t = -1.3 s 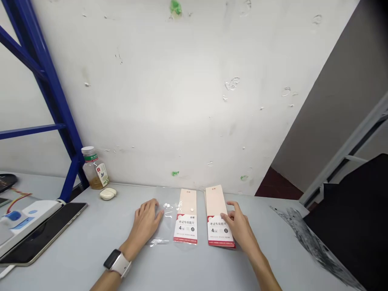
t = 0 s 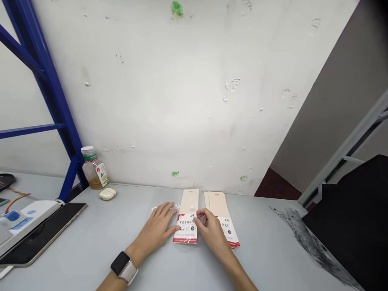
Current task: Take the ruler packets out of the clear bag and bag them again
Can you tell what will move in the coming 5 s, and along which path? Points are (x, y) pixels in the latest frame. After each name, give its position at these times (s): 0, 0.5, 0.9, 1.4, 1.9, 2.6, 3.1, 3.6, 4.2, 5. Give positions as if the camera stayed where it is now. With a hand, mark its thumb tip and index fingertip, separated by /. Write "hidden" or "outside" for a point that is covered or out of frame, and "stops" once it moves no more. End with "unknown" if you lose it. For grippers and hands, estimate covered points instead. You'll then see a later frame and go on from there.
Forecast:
red-label ruler packet: (188, 216) (184, 212) (190, 213) (204, 207) (221, 219) (215, 218) (208, 218) (204, 217) (202, 217) (200, 217)
clear plastic bag: (187, 218) (184, 216) (179, 216) (173, 218) (162, 217) (166, 216) (176, 217) stops
left hand: (178, 226)/(180, 212) (175, 209)/(176, 199) (173, 209)/(175, 202) (166, 205)/(171, 198) (156, 203)/(157, 201) (160, 204)/(161, 203) (164, 204)/(168, 204) (164, 204)/(167, 205) (170, 209)/(170, 206) (179, 224)/(183, 207)
right hand: (196, 218)/(195, 218) (194, 214)/(194, 219) (199, 211)/(199, 218) (212, 207)/(215, 211) (231, 217)/(230, 214) (221, 212)/(220, 211) (217, 212)/(214, 212) (215, 212)/(211, 213) (211, 215)/(208, 211) (198, 231)/(199, 209)

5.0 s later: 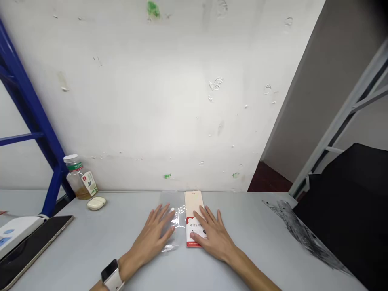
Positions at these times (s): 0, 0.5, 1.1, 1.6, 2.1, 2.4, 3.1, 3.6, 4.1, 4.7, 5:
left hand: (173, 228)/(177, 211) (176, 241)/(180, 216) (176, 241)/(179, 215) unknown

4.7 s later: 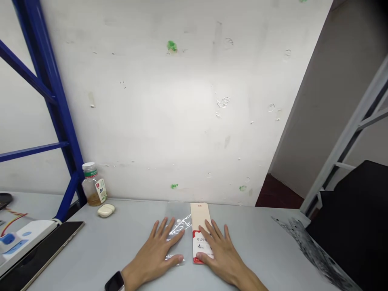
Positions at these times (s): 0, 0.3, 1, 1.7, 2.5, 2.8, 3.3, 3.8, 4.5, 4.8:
red-label ruler packet: (202, 233) (202, 233) (202, 233) (204, 233) (213, 236) (207, 230) (202, 249) (198, 255) (194, 255) (185, 257)
clear plastic bag: (178, 231) (178, 231) (178, 231) (178, 233) (173, 246) (175, 247) (174, 252) (176, 258) stops

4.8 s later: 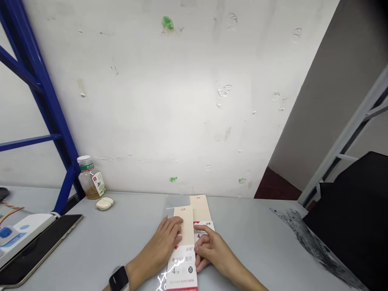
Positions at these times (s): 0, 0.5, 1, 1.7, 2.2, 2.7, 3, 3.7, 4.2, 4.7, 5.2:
red-label ruler packet: (202, 215) (202, 215) (202, 215) (204, 225) (210, 228) (203, 233) (199, 242) (193, 243) (178, 245) (176, 247) (182, 232)
red-label ruler packet: (184, 248) (177, 249) (166, 233) (144, 220) (141, 222) stops
clear plastic bag: (176, 250) (177, 249) (168, 234) (144, 221) (141, 224) stops
clear plastic bag: hidden hidden hidden (173, 227) (174, 226) (168, 238) (169, 242) (171, 247) (177, 245) (175, 249) (182, 234)
left hand: (180, 236)/(183, 238) (184, 235)/(184, 237) (166, 215)/(160, 214) (143, 210)/(149, 211) (173, 229)/(179, 220) (173, 225)/(176, 228) (175, 223)/(177, 226) (180, 229)/(179, 233) (181, 233)/(183, 237) (182, 230)/(182, 236) (180, 222)/(176, 220)
right hand: (192, 247)/(192, 228) (187, 260)/(188, 230) (198, 239)/(195, 230) (212, 241)/(209, 226) (215, 237)/(215, 231) (207, 229)/(209, 215) (203, 234)/(206, 230) (200, 234)/(201, 228) (190, 248)/(189, 233) (186, 257)/(186, 233) (192, 240)/(192, 223)

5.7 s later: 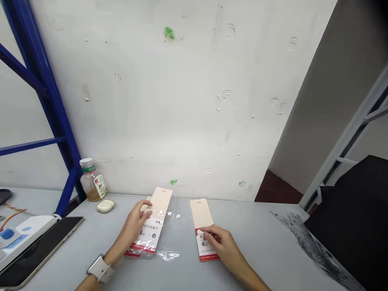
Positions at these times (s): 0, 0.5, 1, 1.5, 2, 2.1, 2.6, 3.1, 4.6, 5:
red-label ruler packet: (153, 221) (145, 223) (141, 224) stops
red-label ruler packet: (204, 227) (206, 229) (209, 234) (213, 240) (206, 245) (202, 252) (208, 256) (197, 249) (195, 238) (192, 238)
clear plastic bag: (153, 223) (145, 226) (141, 225) stops
clear plastic bag: (173, 229) (173, 229) (173, 234) (168, 244) (169, 251) (170, 251) (171, 249) (175, 255) (181, 243) (182, 243)
left hand: (152, 210)/(152, 208) (140, 211)/(145, 211) (174, 234)/(181, 225) (174, 232)/(176, 233) (177, 231)/(177, 234) (178, 232)/(178, 235) (176, 227)/(176, 233) (181, 238)/(182, 243) (183, 242)/(179, 225) (184, 251)/(181, 226)
right hand: (204, 231)/(198, 233) (210, 236)/(208, 228) (212, 245)/(215, 237) (216, 243)/(218, 243) (208, 238)/(209, 220) (205, 244)/(208, 219) (211, 248)/(210, 226) (204, 242)/(203, 226) (205, 237)/(207, 221) (204, 236)/(207, 220)

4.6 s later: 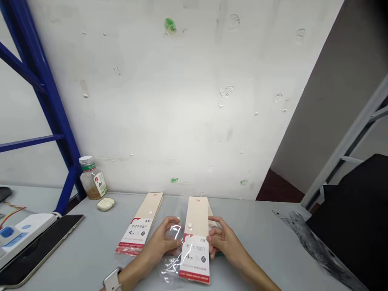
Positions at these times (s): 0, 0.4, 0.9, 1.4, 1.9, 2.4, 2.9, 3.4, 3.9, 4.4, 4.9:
red-label ruler packet: (197, 238) (195, 239) (187, 245) (185, 244) (183, 241) (179, 253) (180, 253) (175, 253) (163, 232) (145, 224) (141, 221)
teal-label ruler packet: (210, 213) (210, 213) (210, 213) (210, 213) (210, 213) (210, 213) (210, 213) (210, 213) (210, 213) (210, 213) (208, 232)
clear plastic bag: (182, 242) (182, 243) (183, 247) (184, 244) (182, 242) (178, 255) (180, 254) (175, 254) (164, 233) (145, 225) (141, 223)
left hand: (184, 241)/(179, 224) (184, 251)/(182, 225) (190, 250)/(186, 228) (185, 243)/(182, 225) (186, 240)/(182, 222) (181, 242)/(185, 244) (181, 240)/(184, 242) (179, 238)/(183, 241) (161, 219)/(173, 211) (154, 216)/(156, 207) (170, 227)/(174, 220)
right hand: (206, 236)/(207, 220) (205, 235)/(208, 219) (199, 242)/(200, 229) (197, 248)/(196, 232) (196, 246)/(196, 230) (195, 249)/(193, 240) (197, 244)/(194, 243) (197, 248)/(193, 250) (204, 238)/(199, 238) (211, 230)/(210, 225) (213, 247)/(214, 234)

